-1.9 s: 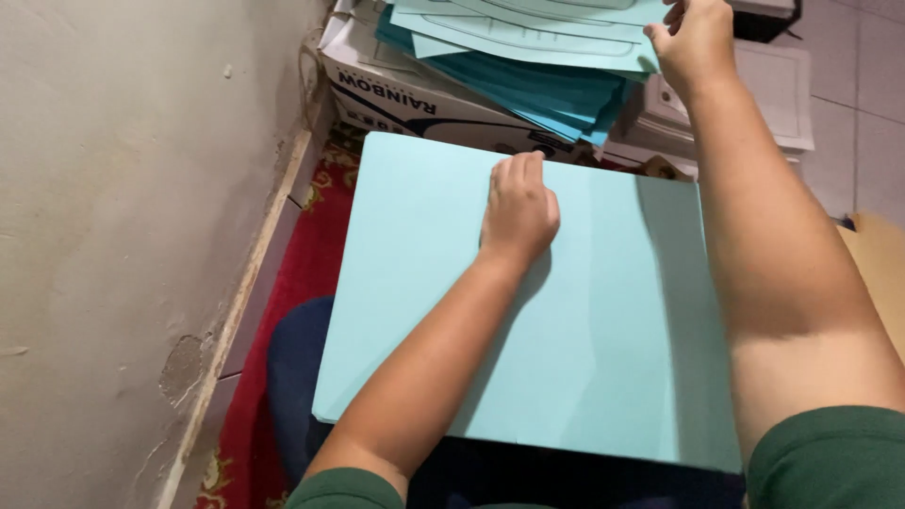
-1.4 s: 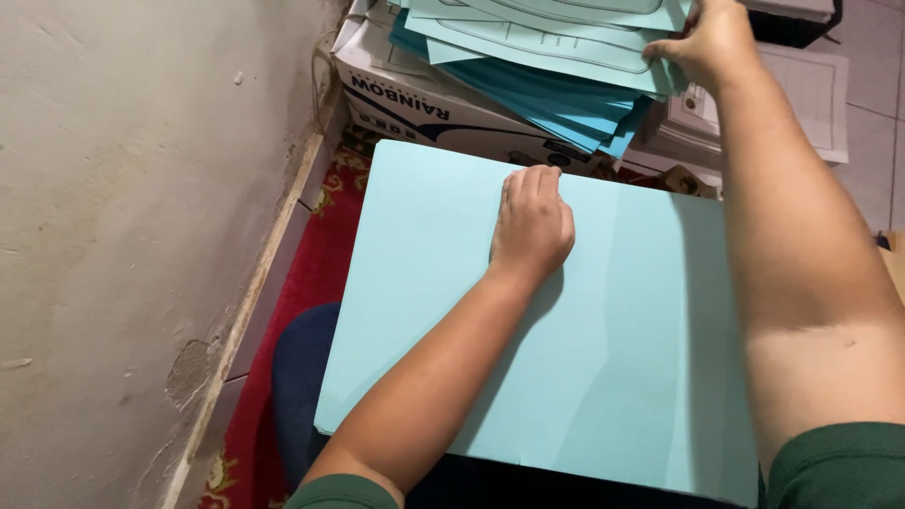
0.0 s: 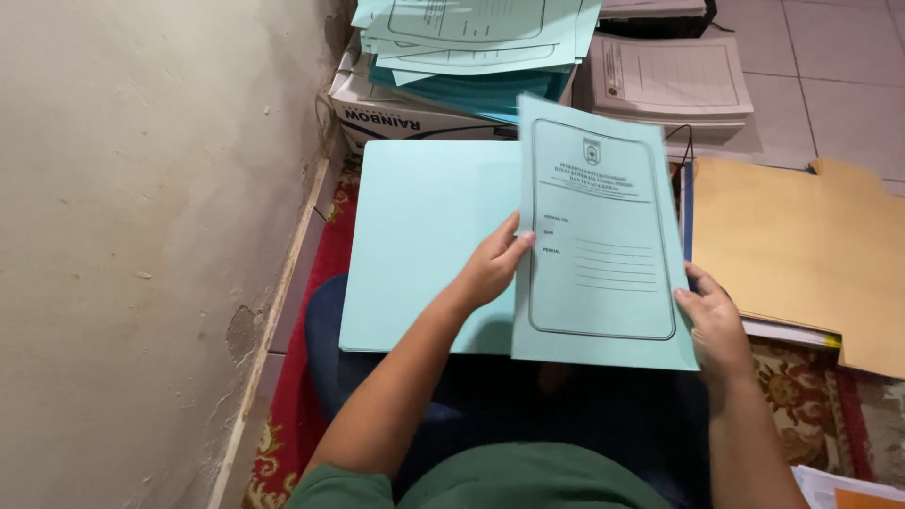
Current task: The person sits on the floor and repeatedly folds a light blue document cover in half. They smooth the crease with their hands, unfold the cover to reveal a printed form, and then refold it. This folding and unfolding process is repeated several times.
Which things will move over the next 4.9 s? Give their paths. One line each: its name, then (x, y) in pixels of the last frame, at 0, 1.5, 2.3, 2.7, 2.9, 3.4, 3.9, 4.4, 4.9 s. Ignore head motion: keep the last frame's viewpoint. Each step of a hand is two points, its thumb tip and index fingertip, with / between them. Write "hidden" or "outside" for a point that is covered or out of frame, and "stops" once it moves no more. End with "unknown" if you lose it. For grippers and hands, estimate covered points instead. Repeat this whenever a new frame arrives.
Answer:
light blue printed document cover: (598, 238) (577, 245) (577, 245) (576, 243) (573, 245) (582, 233) (521, 247) stops
left hand: (531, 230)/(545, 208) (508, 245)/(503, 208) (508, 247)/(503, 210) (509, 247)/(504, 211) (509, 247)/(504, 211) (500, 237)/(504, 210) (471, 230)/(481, 201) (360, 204)/(339, 180) (505, 216)/(531, 193)
right hand: (678, 290)/(678, 264) (660, 294)/(663, 258) (646, 288)/(654, 260) (642, 282)/(661, 248) (640, 283)/(651, 250) (674, 246)/(622, 236) (510, 263)/(503, 243) (491, 294)/(495, 250) (496, 297)/(503, 262)

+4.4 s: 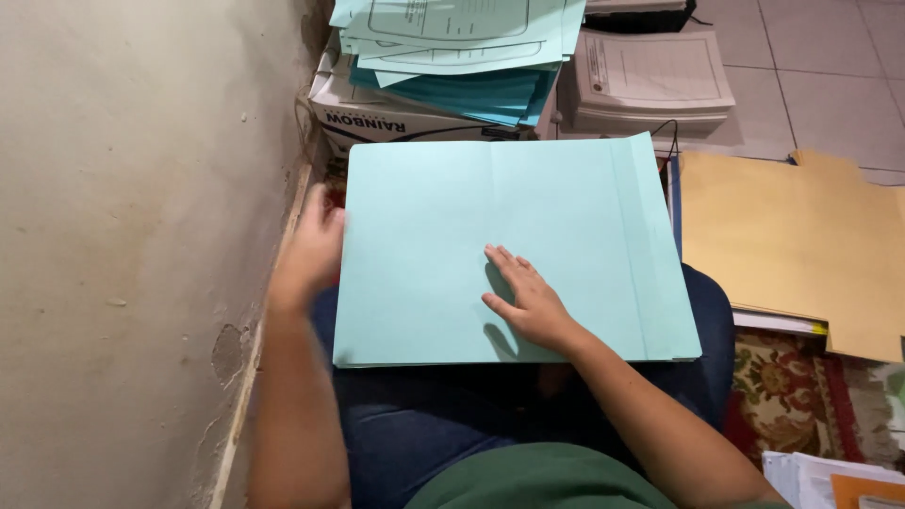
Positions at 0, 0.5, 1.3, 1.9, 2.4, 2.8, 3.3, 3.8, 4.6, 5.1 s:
left hand: (347, 211)/(323, 187) (496, 217)/(521, 193) (502, 220)/(516, 216) (513, 229)/(517, 215) (535, 232)/(520, 195) (538, 233)/(520, 194) (537, 232)/(518, 195) (536, 231)/(518, 194) (533, 227)/(515, 191) (525, 224)/(508, 190)
right hand: (486, 299)/(488, 253) (491, 300)/(496, 264) (640, 330)/(628, 296) (655, 308)/(653, 277) (592, 197)/(620, 168) (611, 252)/(631, 218) (590, 177)/(611, 145) (606, 223)/(626, 190) (587, 176)/(611, 145) (599, 238)/(625, 204)

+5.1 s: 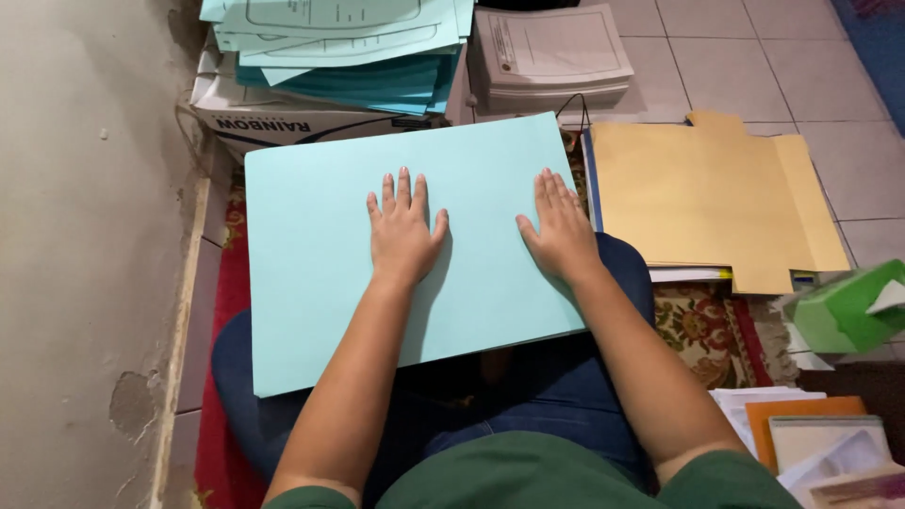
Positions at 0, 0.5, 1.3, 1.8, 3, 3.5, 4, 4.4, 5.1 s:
left hand: (443, 214)/(422, 180) (444, 212)/(422, 179) (443, 212)/(421, 181) (441, 211)/(419, 179) (435, 213)/(416, 182) (435, 212)/(418, 182) (436, 211)/(417, 181) (441, 214)/(418, 182) (455, 247)/(435, 211)
right hand: (518, 217)/(539, 180) (501, 153)/(518, 120) (509, 169)/(529, 135) (518, 198)/(531, 160) (511, 163)/(522, 132) (525, 201)/(536, 169) (537, 243)/(545, 207) (530, 200)/(539, 166) (519, 203)/(531, 168)

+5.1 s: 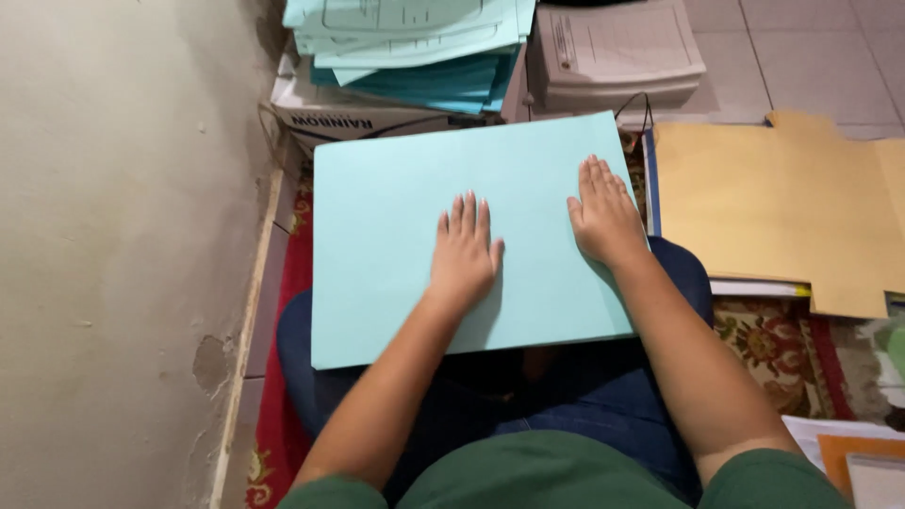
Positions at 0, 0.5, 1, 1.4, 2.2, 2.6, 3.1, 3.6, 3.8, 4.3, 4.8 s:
left hand: (501, 241)/(484, 206) (491, 208)/(470, 175) (475, 200)/(457, 171) (451, 225)/(451, 189) (433, 226)/(433, 187) (430, 227)/(428, 186) (428, 227)/(425, 186) (429, 225)/(426, 187) (430, 225)/(426, 186) (438, 220)/(433, 188) (439, 216)/(436, 187)
right hand: (569, 202)/(584, 167) (571, 204)/(586, 171) (571, 204)/(585, 170) (538, 225)/(547, 186) (458, 261)/(457, 220) (443, 202)/(448, 164) (448, 208)/(455, 171) (444, 197)/(449, 161) (441, 194)/(447, 157) (520, 242)/(534, 201) (564, 160)/(582, 130)

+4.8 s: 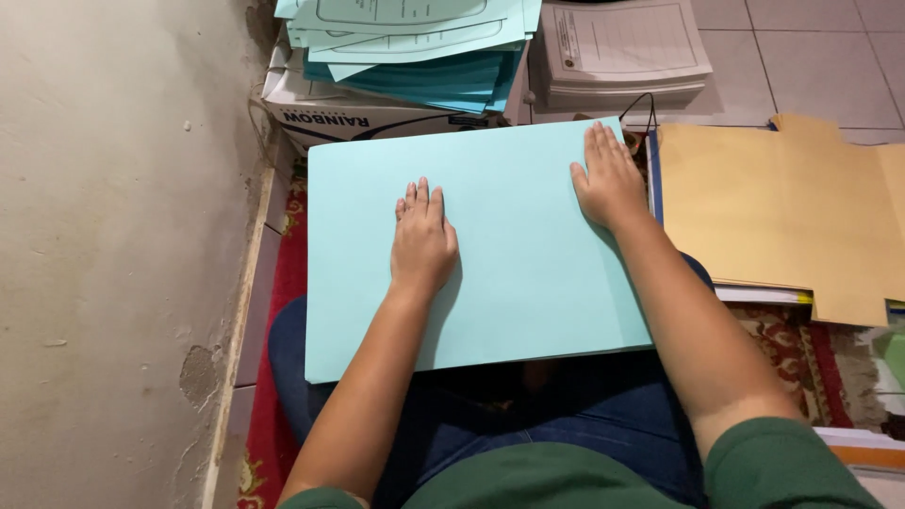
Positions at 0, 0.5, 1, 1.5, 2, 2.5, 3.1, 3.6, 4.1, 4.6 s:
light blue printed document cover: (410, 9) (410, 9) (410, 9) (410, 9) (410, 9) (410, 9) (410, 9) (410, 9) (410, 9) (416, 38)
left hand: (441, 222)/(437, 192) (488, 264)/(485, 226) (493, 226)/(477, 193) (477, 219)/(460, 186) (431, 224)/(419, 184) (437, 230)/(430, 197) (469, 173)/(460, 143) (463, 194)/(445, 158) (453, 186)/(448, 153) (433, 184)/(419, 137)
right hand: (570, 165)/(588, 133) (587, 230)/(603, 197) (586, 231)/(604, 197) (588, 232)/(605, 199) (462, 252)/(462, 208) (527, 164)/(548, 133) (595, 228)/(608, 190) (592, 228)/(606, 190) (467, 282)/(452, 245) (500, 28)/(521, 25)

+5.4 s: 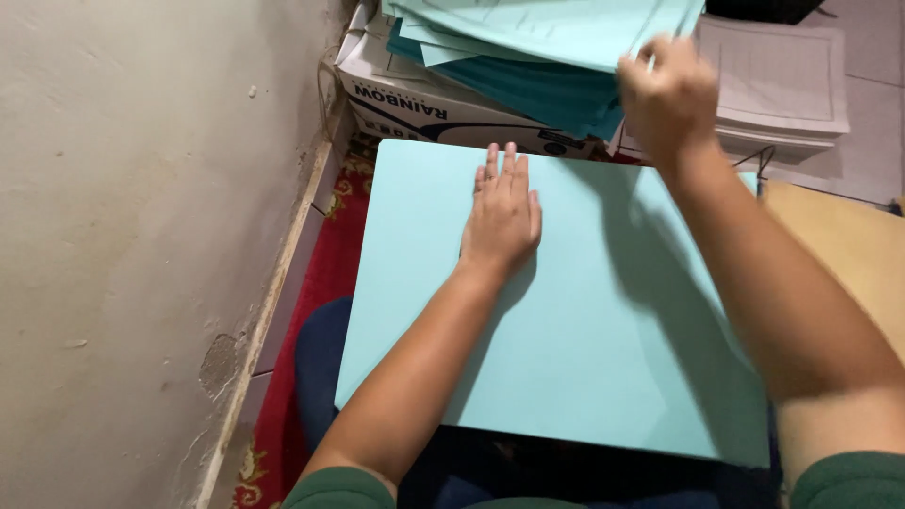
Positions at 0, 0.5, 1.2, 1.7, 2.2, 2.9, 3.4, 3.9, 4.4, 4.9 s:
light blue printed document cover: (559, 290) (535, 305) stops
light blue printed document cover: (573, 23) (614, 270) (685, 371) (680, 383) (675, 378) (671, 374) (672, 377) (672, 381) (688, 394) (634, 308)
left hand: (531, 196)/(523, 157) (537, 272)/(544, 234) (547, 302)/(549, 260) (551, 312)/(554, 263) (548, 310)/(557, 264) (550, 312)/(558, 266) (549, 313)/(558, 267) (549, 314)/(558, 268) (550, 313)/(559, 268) (537, 301)/(554, 258)
right hand: (642, 56)/(645, 86) (699, 347)/(710, 317) (739, 398)/(763, 348) (728, 404)/(753, 350) (725, 401)/(749, 348) (722, 397)/(745, 349) (722, 401)/(742, 351) (720, 398)/(739, 353) (839, 410)/(737, 336) (576, 337)/(571, 304)

